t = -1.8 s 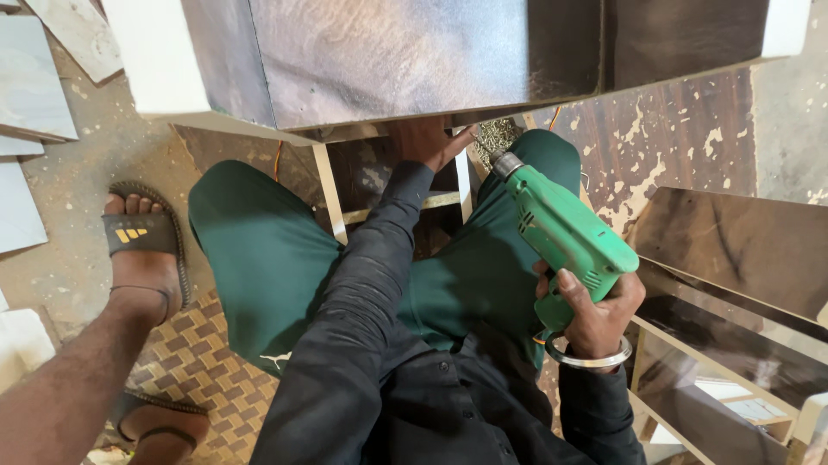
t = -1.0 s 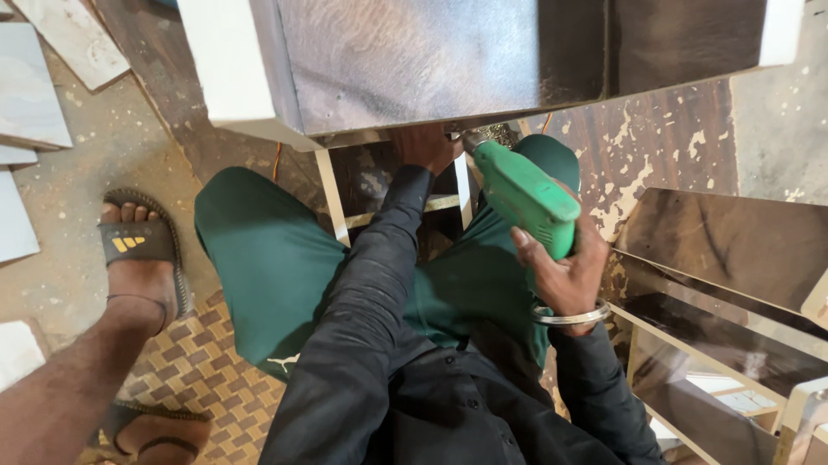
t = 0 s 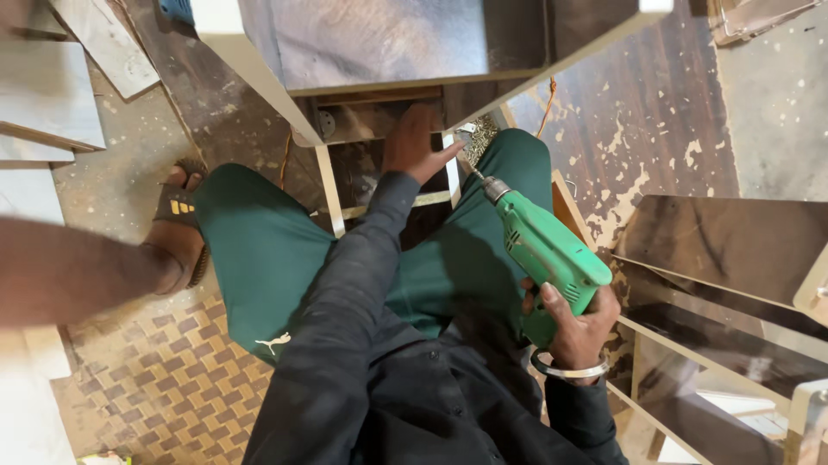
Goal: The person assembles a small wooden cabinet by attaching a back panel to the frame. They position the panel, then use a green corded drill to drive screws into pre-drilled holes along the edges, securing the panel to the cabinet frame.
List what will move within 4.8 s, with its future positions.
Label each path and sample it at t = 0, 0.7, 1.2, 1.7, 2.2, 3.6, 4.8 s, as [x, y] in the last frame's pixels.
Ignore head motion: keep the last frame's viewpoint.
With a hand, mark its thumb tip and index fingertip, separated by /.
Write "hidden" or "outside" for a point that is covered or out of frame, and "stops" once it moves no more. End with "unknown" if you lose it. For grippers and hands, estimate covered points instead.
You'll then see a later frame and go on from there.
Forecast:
green corded drill: [549, 252] [511, 254] [512, 257] [514, 259] [523, 274] [541, 228] [518, 197]
handful of small brass screws: hidden [408, 192] [412, 200] [411, 205] [407, 214] hidden hidden
left hand: [459, 141]/[425, 107] [405, 169]/[415, 164] [411, 172]/[423, 171] [417, 176]/[429, 180] [418, 184]/[431, 189] [455, 135]/[416, 108] [464, 144]/[436, 124]
right hand: [548, 284]/[557, 262] [513, 283]/[519, 254] [514, 286]/[520, 259] [515, 288]/[522, 261] [522, 303]/[538, 251] [530, 262]/[542, 239] [504, 229]/[537, 192]

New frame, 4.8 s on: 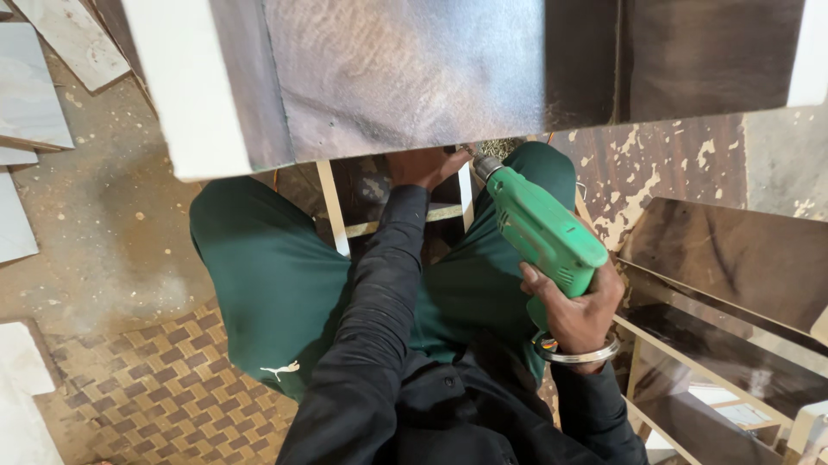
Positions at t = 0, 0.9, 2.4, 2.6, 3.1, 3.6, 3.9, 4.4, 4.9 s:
green corded drill: [545, 229] [503, 206] [486, 179] [489, 184] [488, 194] [479, 204] [479, 178] [554, 307] [498, 282]
left hand: [474, 145]/[443, 122] [455, 151]/[444, 131] [476, 144]/[456, 106] [475, 145]/[454, 110] [470, 156]/[445, 126] [467, 167]/[440, 141] [461, 141]/[430, 116] [406, 145]/[401, 141] [397, 180]/[405, 164]
right hand: [529, 264]/[566, 222] [490, 238]/[532, 188] [467, 200]/[497, 165] [470, 205]/[505, 195] [469, 216]/[509, 203] [472, 225]/[510, 213] [476, 219]/[519, 159] [543, 343]/[564, 310] [495, 320]/[519, 269]

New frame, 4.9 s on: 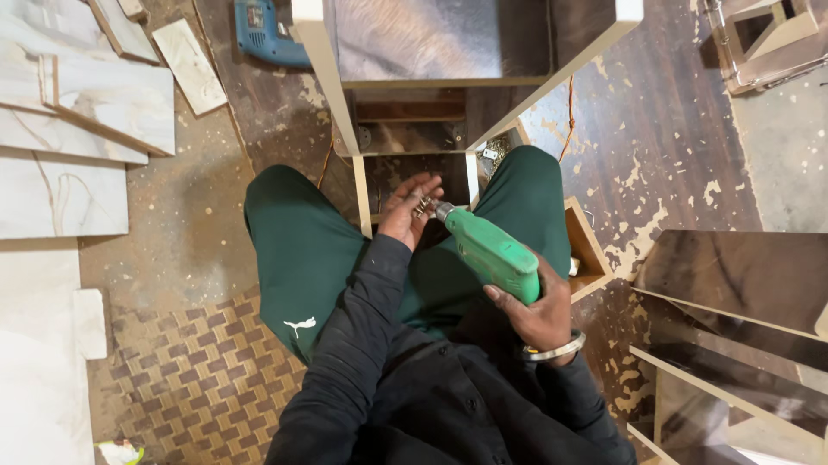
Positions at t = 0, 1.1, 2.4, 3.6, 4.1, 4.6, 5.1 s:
green corded drill: [493, 254] [484, 252] [476, 112] [475, 131] [476, 141] [472, 138] [478, 243]
left hand: [417, 189]/[425, 178] [411, 183]/[424, 177] [452, 134]/[470, 116] [433, 152]/[447, 144] [430, 161]/[430, 160] [417, 172]/[428, 164] [400, 182]/[409, 184]
right hand: [488, 286]/[512, 245] [480, 283]/[506, 239] [471, 132]/[519, 84] [465, 140]/[488, 124] [461, 145]/[484, 124] [467, 170]/[494, 115] [477, 268]/[501, 217]

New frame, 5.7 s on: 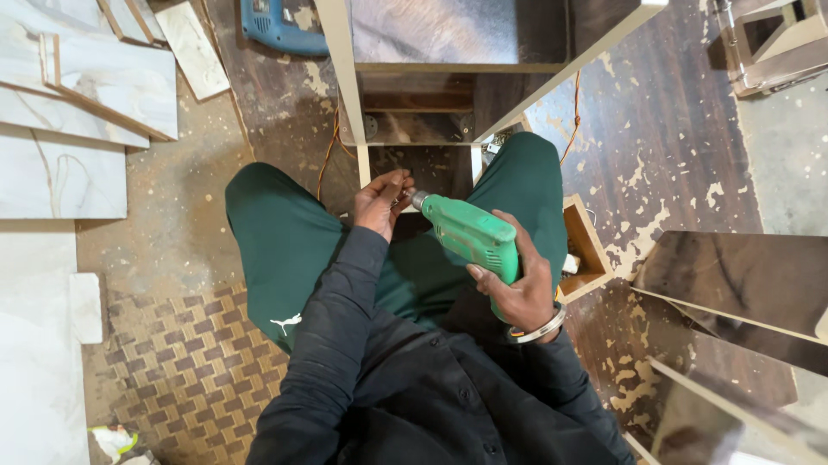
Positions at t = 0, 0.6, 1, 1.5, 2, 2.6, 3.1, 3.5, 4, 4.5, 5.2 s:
green corded drill: [474, 236] [462, 235] [470, 234] [478, 226] [477, 230] [468, 231] [455, 236] [456, 236] [479, 239] [468, 240] [458, 239]
handful of small brass screws: [396, 203] [392, 206] [391, 204] [384, 192] [388, 199] [387, 202] [382, 206] [378, 204] [385, 191] [390, 201] [384, 201]
left hand: [394, 179]/[400, 177] [390, 182]/[397, 190] [386, 175]/[397, 181] [370, 172]/[380, 174] [375, 172]/[392, 173] [381, 185]/[392, 177] [370, 182]/[382, 175] [359, 179]/[375, 175] [378, 177]/[389, 156] [374, 176]/[390, 160] [366, 181]/[378, 173]

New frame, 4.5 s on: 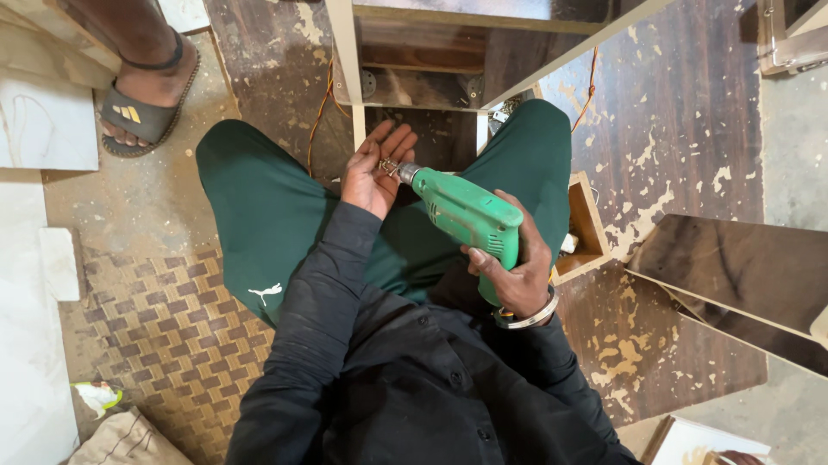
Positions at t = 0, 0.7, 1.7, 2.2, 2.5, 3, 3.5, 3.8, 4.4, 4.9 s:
green corded drill: [470, 216] [459, 215] [475, 212] [503, 150] [475, 77] [465, 55] [483, 135] [522, 199] [536, 242] [539, 235]
left hand: [370, 139]/[389, 121] [362, 144]/[375, 135] [377, 143]/[386, 137] [372, 136]/[386, 148] [313, 35]/[323, 21] [340, 3]/outside [319, 17]/[316, 5] [407, 108]/[396, 103] outside outside
right hand: [473, 248]/[499, 193] [461, 246]/[487, 192] [479, 239]/[503, 188] [500, 177]/[528, 127] [470, 97]/[496, 60] [448, 48]/[455, 43] [477, 153]/[498, 121] [524, 226]/[545, 188] [527, 271]/[557, 240] [532, 261]/[561, 233]

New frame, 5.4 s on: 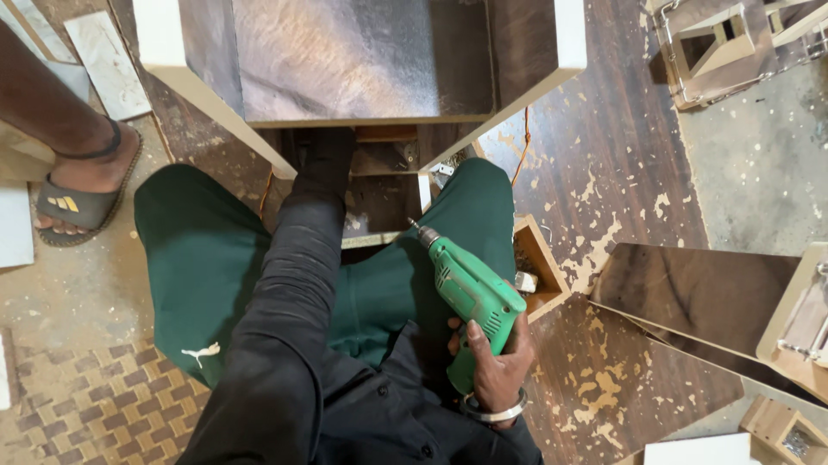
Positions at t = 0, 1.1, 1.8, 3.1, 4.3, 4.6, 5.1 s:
green corded drill: [475, 291] [539, 333] [547, 354] [548, 335] [452, 267] [438, 242] [383, 148]
handful of small brass screws: hidden hidden hidden [462, 201] [349, 211] [345, 203] hidden
left hand: [346, 59]/[338, 51] [459, 190]/[468, 194] [460, 231]/[465, 224] [473, 201]/[477, 195] [354, 181]/[368, 189] [344, 166]/[359, 170] [243, 125]/[256, 142]
right hand: [472, 319]/[500, 283] [535, 368]/[553, 342] [549, 391]/[567, 359] [552, 365]/[558, 338] [456, 297]/[482, 244] [433, 269]/[464, 216] [371, 153]/[390, 132]

